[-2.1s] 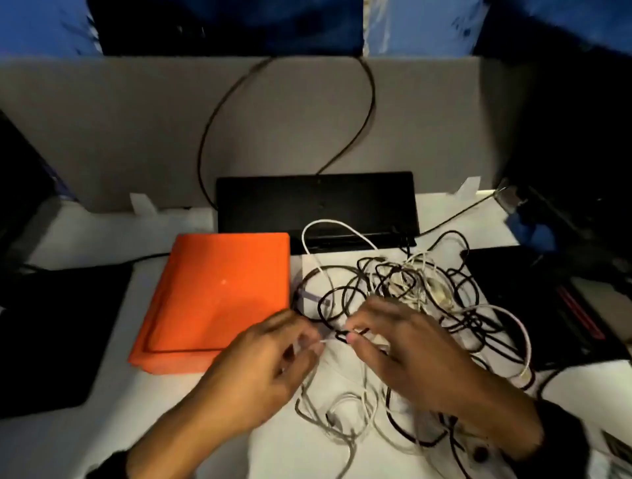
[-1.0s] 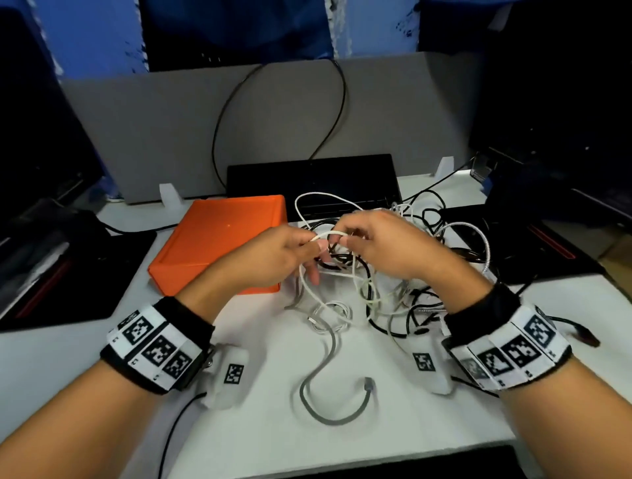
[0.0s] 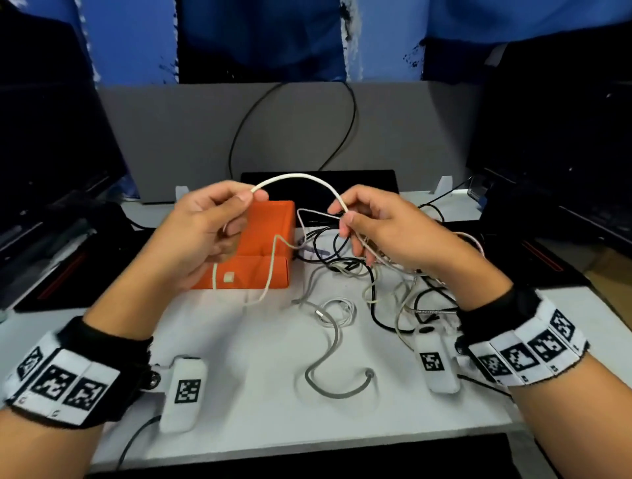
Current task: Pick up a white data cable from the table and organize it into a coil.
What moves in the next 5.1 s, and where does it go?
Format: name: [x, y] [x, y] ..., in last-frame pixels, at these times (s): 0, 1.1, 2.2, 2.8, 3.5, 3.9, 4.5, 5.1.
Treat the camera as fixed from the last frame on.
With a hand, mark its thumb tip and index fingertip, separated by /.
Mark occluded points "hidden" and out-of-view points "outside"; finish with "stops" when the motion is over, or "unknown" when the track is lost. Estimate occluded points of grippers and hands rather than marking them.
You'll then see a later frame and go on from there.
short white USB cable: [337, 313] [337, 313] [337, 313] [352, 283] hidden hidden hidden hidden
long white cable: [299, 177] [323, 177] [308, 200] [302, 233] [346, 203] [374, 175] [356, 206] [357, 306]
gray cable: [311, 369] [310, 370] hidden hidden hidden [354, 298] [354, 344] [329, 384]
tangle of black and white cables: [385, 269] [385, 269] [385, 269] [385, 269] [400, 264] [403, 259] [402, 263] [404, 275]
left hand: [247, 197]/[263, 203] [285, 186]/[300, 210] [246, 167]/[273, 211] [299, 252]/[297, 272] [352, 242]/[356, 231] [348, 208]/[367, 211] [329, 207]/[323, 207] [366, 274]/[364, 243]
right hand: [347, 215]/[332, 216] [329, 337]/[337, 323] [314, 266]/[333, 261] [355, 275]/[354, 279] [357, 243]/[357, 253] [414, 243]/[402, 246] [399, 217]/[399, 222] [368, 254]/[370, 254]

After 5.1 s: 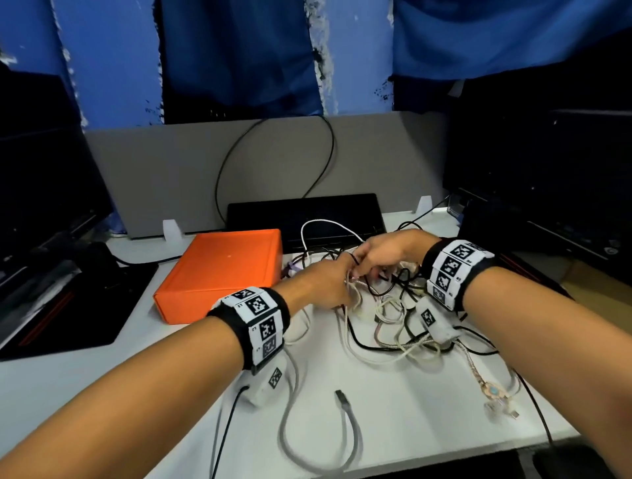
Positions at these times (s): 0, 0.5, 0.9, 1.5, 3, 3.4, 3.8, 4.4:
braided white cable with gold plugs: hidden hidden [341, 226] [385, 126] [284, 151] [281, 166] [275, 201] [272, 182]
long white cable: [346, 331] [345, 302] [331, 310] [315, 391] stops
tangle of black and white cables: [390, 296] [382, 269] [376, 274] [381, 269] [359, 277] [371, 271] [366, 269] [369, 280]
left hand: [352, 297]/[348, 267] [335, 275]/[327, 263] [316, 222]/[315, 228] [328, 244]/[317, 234] [259, 171]/[270, 198] [227, 143]/[243, 179] [237, 187]/[262, 201] [159, 175]/[189, 202]
right hand: [353, 278]/[355, 277] [356, 186]/[361, 184] [321, 207]/[318, 217] [388, 89]/[379, 96] [317, 182]/[319, 163] [352, 348]/[316, 311] [359, 295]/[335, 275] [354, 195]/[344, 203]

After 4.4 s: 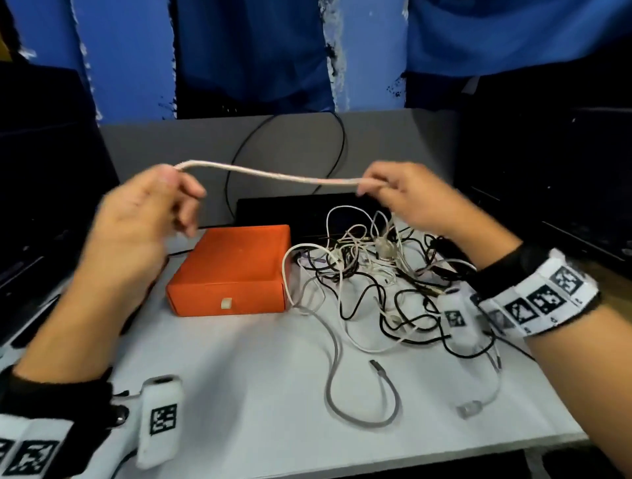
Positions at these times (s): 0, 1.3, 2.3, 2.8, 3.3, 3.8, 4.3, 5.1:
braided white cable with gold plugs: [286, 177] [289, 234] [306, 265] [281, 245] [293, 267] [297, 290] [281, 239] [297, 284]
left hand: [178, 167]/[206, 195] [266, 232]/[284, 261] [305, 261]/[332, 276] [259, 216]/[314, 216] [296, 256]/[306, 264] [295, 264]/[304, 294] [253, 207]/[303, 214] [290, 255]/[295, 292]
right hand: [367, 191]/[357, 199] [311, 242]/[296, 244] [324, 247]/[317, 261] [325, 226]/[300, 185] [296, 277]/[307, 275] [299, 243]/[309, 273] [304, 248]/[299, 267] [300, 252]/[293, 281]

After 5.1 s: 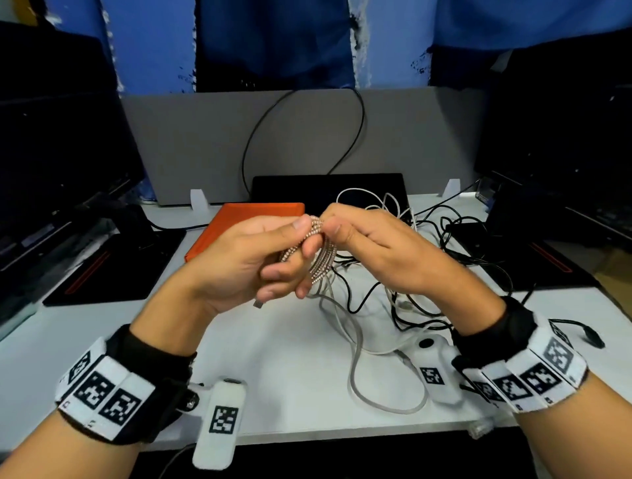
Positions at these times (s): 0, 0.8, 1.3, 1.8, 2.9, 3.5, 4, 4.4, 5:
braided white cable with gold plugs: [316, 251] [266, 194] [297, 262] [332, 242] [327, 221] [321, 227] [304, 248] [323, 249] [318, 245]
left hand: [310, 222]/[314, 258] [260, 172]/[279, 154] [320, 225]/[326, 282] [322, 212]/[323, 238] [297, 214]/[301, 223] [315, 211]/[304, 209] [290, 224]/[295, 210] [329, 228]/[326, 229] [316, 211]/[314, 238]
right hand: [320, 220]/[312, 248] [306, 270]/[277, 250] [308, 243]/[302, 244] [336, 196]/[324, 229] [339, 197]/[345, 229] [331, 202]/[336, 236] [305, 224]/[307, 259] [320, 216]/[324, 241] [345, 213]/[337, 219]

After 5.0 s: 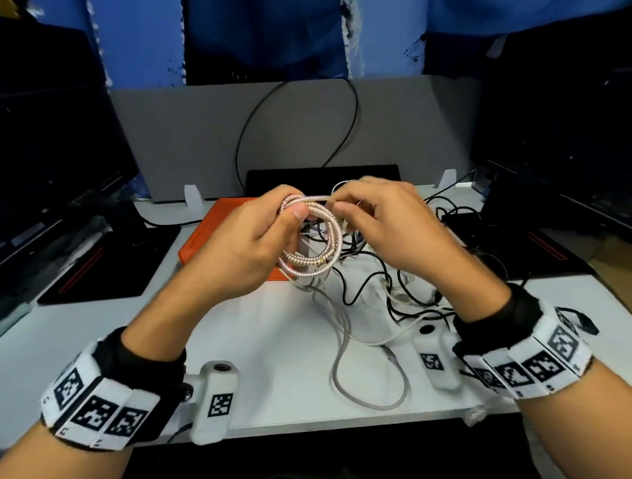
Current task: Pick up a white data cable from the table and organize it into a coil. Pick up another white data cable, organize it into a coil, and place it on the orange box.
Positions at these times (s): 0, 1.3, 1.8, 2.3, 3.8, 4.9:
braided white cable with gold plugs: [310, 237] [302, 227] [243, 214] [228, 216] [201, 196] [201, 196]
long white cable: [355, 339] [355, 339] [319, 283] [353, 339] stops
tangle of black and white cables: [395, 272] [395, 272] [395, 272] [395, 272] [352, 235] [401, 253]
orange box: [235, 237] [235, 237] [235, 237] [235, 237] [209, 235] [202, 227]
left hand: [306, 202]/[304, 230] [294, 213]/[309, 197] [240, 210]/[238, 211] [219, 205]/[220, 208] [223, 224]/[220, 209] [380, 203]/[387, 199]
right hand: [337, 204]/[329, 211] [344, 224]/[324, 218] [315, 280]/[307, 273] [239, 210]/[254, 233] [395, 253]/[401, 259] [380, 199]/[385, 206]

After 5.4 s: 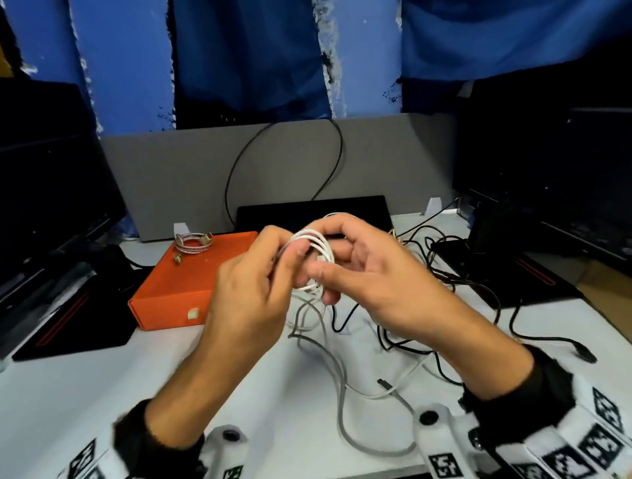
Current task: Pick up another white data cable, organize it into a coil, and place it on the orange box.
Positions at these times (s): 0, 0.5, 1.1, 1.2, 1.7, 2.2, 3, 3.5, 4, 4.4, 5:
short white USB cable: [311, 255] [307, 285] [307, 271] [311, 270] [309, 250] [324, 250] [308, 262] [288, 285] [304, 278] [310, 261] [268, 267]
left hand: [300, 243]/[301, 258] [313, 246]/[307, 283] [303, 255]/[314, 256] [304, 255]/[317, 246] [244, 202]/[274, 251] [277, 263]/[318, 254] [302, 250]/[304, 284] [271, 237]/[288, 219] [304, 265]/[316, 289] [303, 261]/[328, 284] [251, 218]/[287, 204]
right hand: [311, 269]/[305, 247] [316, 262]/[307, 288] [315, 259]/[314, 271] [319, 251]/[312, 267] [340, 243]/[339, 251] [330, 248]/[318, 255] [314, 269]/[316, 283] [309, 309]/[315, 321] [321, 250]/[323, 267] [327, 235]/[328, 252] [293, 311]/[318, 333]

